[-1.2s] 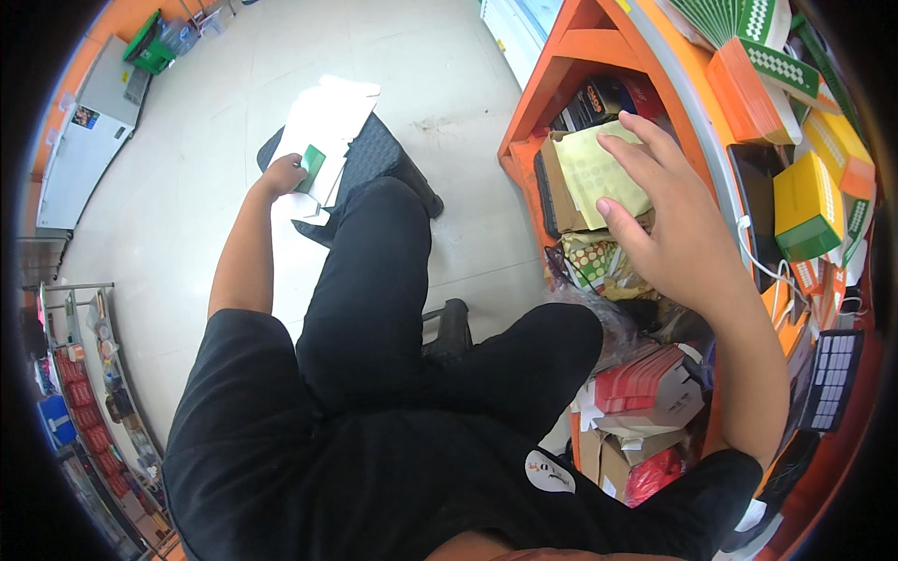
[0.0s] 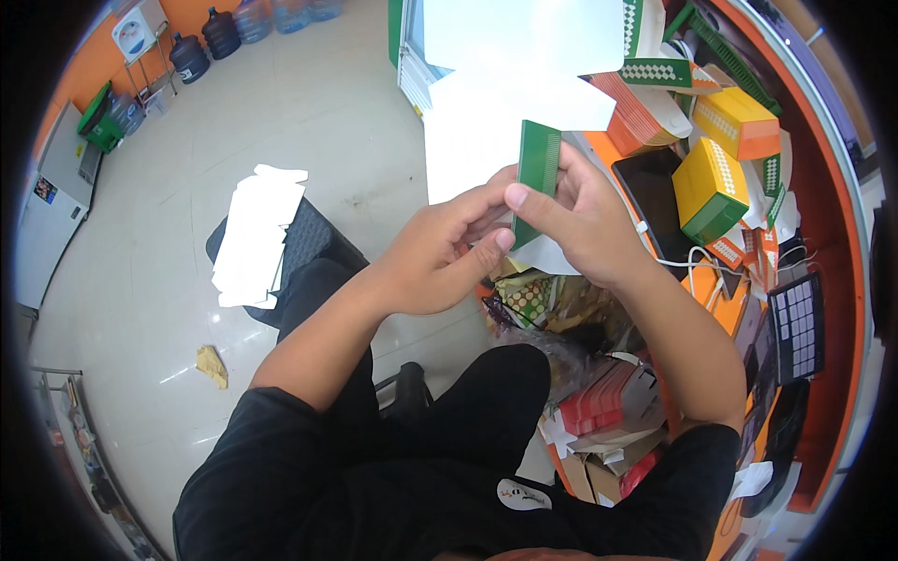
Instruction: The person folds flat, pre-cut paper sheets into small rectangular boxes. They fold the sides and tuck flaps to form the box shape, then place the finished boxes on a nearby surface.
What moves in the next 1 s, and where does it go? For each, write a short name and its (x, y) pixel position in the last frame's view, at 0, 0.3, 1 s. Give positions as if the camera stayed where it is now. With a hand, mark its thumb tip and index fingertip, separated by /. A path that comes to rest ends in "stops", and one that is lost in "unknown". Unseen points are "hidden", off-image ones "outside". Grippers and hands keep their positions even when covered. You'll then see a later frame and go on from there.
flat white paper box sheet with green and orange print: (514, 119) (499, 121) (373, 122)
left hand: (510, 242)/(526, 179) (448, 184)/(416, 124) (426, 176)/(430, 158)
right hand: (510, 190)/(507, 159) (499, 186)/(503, 146) (416, 276)/(439, 178)

